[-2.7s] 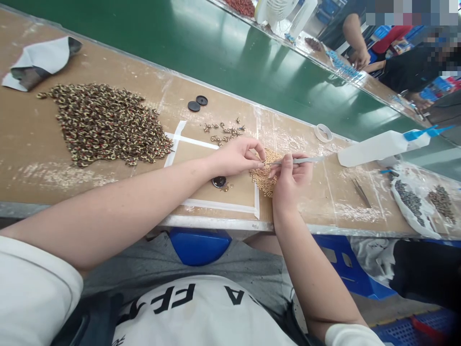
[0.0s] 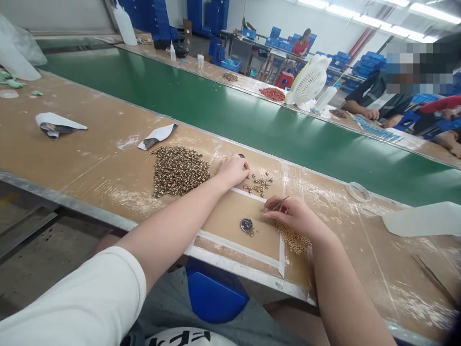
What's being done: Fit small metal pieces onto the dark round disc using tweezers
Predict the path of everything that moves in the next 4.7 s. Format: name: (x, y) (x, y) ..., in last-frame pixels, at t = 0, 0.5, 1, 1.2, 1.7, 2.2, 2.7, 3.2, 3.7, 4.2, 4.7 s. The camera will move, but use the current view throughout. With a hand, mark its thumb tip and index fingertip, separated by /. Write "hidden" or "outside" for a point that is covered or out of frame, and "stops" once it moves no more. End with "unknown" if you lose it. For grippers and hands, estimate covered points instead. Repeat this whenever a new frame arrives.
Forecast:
metal tweezers: (278, 203) (310, 183) (298, 188) (302, 186) (313, 185) (317, 183) (318, 184) (322, 185) (324, 188) (318, 192) (315, 190)
small bronze metal piece: hidden hidden hidden (274, 178) (282, 187) stops
left hand: (249, 171)/(248, 171) (263, 173)/(263, 173) (271, 179)/(268, 179) (274, 181)/(270, 184) (286, 186)/(281, 194) (285, 184)/(284, 193) (287, 186)/(283, 195) (287, 187)/(285, 194) (286, 184)/(283, 187) stops
right hand: (264, 214)/(264, 213) (294, 188)/(293, 186) (289, 196)/(288, 197) (290, 193)/(289, 193) (295, 187)/(294, 184) (301, 184)/(300, 182) (301, 186)/(300, 183) (303, 186)/(302, 183) (303, 187)/(302, 183) (297, 189)/(296, 185) (296, 188)/(294, 185)

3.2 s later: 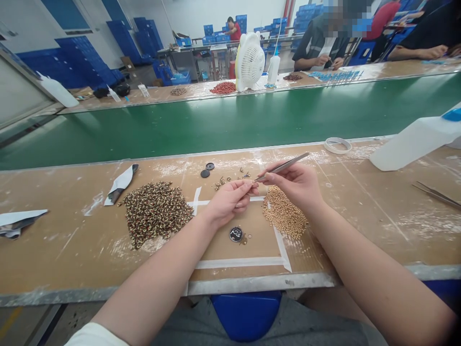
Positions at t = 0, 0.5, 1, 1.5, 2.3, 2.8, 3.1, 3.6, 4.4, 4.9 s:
metal tweezers: (283, 166) (285, 170) (282, 175) (280, 175) (275, 171) (268, 178) (261, 184) (247, 209) stops
left hand: (254, 182)/(258, 189) (252, 180)/(254, 183) (253, 182)/(254, 184) (253, 183)/(254, 183) (175, 188)/(179, 186) (177, 190)/(181, 189) (186, 187)/(191, 185) (242, 174)/(243, 169) stops
right hand: (265, 177)/(266, 172) (265, 178)/(265, 173) (262, 181)/(260, 178) (261, 181)/(259, 179) (260, 180)/(259, 177) (254, 191)/(252, 187) (248, 198)/(248, 195) (241, 225)/(242, 223) stops

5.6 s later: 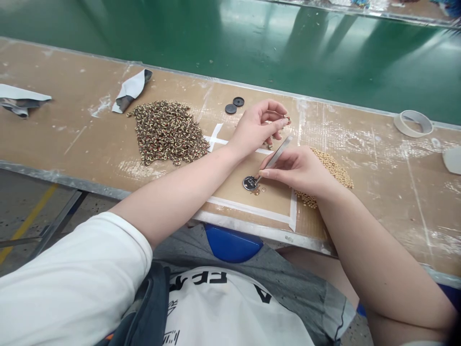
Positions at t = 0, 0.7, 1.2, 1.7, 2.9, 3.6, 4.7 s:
metal tweezers: (274, 159) (279, 155) (341, 113) (335, 116) (332, 118) (337, 115) (339, 115)
small bronze metal piece: (289, 120) (290, 123) (292, 136) (291, 134) (293, 133) (291, 128) (292, 127)
left hand: (287, 121)/(285, 115) (291, 126)/(286, 119) (293, 137)/(289, 128) (292, 134)/(281, 130) (292, 134)/(274, 130) (292, 129)/(266, 129) (289, 129)/(263, 131)
right hand: (259, 175)/(262, 173) (266, 169)/(267, 166) (325, 114)/(323, 115) (317, 117)/(315, 119) stops

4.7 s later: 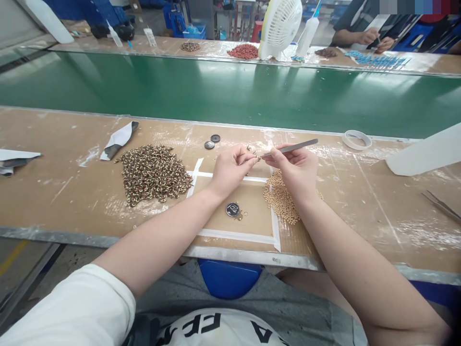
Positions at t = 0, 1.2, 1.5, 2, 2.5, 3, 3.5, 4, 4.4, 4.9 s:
metal tweezers: (290, 148) (300, 137) (294, 142) (280, 151) (277, 153) (291, 147) (294, 152) (291, 157) stops
left hand: (257, 160)/(237, 164) (220, 148)/(219, 146) (216, 151)/(216, 147) (238, 150)/(235, 147) (252, 157)/(247, 158) (260, 157)/(260, 167) (258, 156)/(256, 162) stops
right hand: (271, 149)/(274, 151) (285, 141)/(283, 138) (281, 150)/(284, 147) (273, 161)/(274, 161) (271, 162)/(271, 162) (275, 154)/(274, 152) (274, 154)/(276, 153) (271, 158)/(270, 157) stops

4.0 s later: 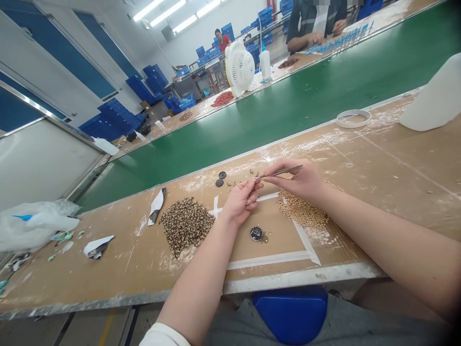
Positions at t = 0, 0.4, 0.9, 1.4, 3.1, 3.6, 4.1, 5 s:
metal tweezers: (282, 171) (282, 172) (280, 172) (281, 169) (266, 197) (265, 203) (264, 209) (262, 212)
left hand: (258, 179)/(261, 182) (257, 180)/(261, 183) (257, 180)/(261, 184) (256, 179)/(262, 183) (258, 189)/(255, 185) (265, 192)/(270, 186) (266, 193)/(274, 191) (270, 197)/(273, 194)
right hand: (265, 179)/(265, 177) (264, 179)/(265, 178) (264, 179)/(264, 179) (263, 177)/(268, 177) (260, 213)/(263, 208) unknown

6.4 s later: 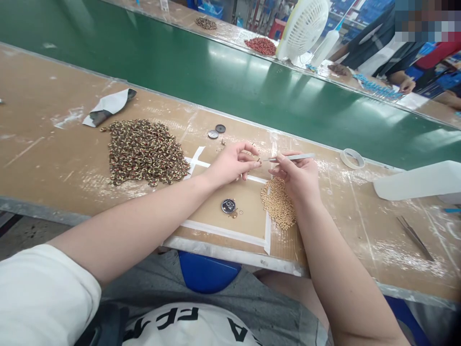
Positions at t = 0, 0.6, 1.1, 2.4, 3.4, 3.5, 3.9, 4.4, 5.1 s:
metal tweezers: (290, 158) (287, 158) (291, 158) (304, 150) (285, 156) (282, 158) (275, 162) (301, 159) (303, 155)
small bronze metal piece: (260, 162) (260, 162) (261, 159) (257, 151) hidden hidden hidden hidden hidden
small bronze metal piece: hidden hidden hidden hidden hidden hidden (248, 150) (263, 162) (266, 163)
left hand: (262, 165)/(257, 157) (262, 165)/(257, 156) (262, 160)/(247, 154) (257, 154)/(250, 144) (236, 149)/(233, 148) (239, 147)/(234, 147) (247, 152)/(242, 153) (265, 160)/(262, 170) (266, 164)/(261, 172)
right hand: (277, 156)/(279, 157) (277, 155)/(279, 156) (280, 155)/(281, 156) (297, 145)/(296, 147) (273, 163)/(270, 168) (272, 167)/(270, 173) (267, 172)/(266, 177) (282, 162)/(276, 158) (287, 155)/(281, 155)

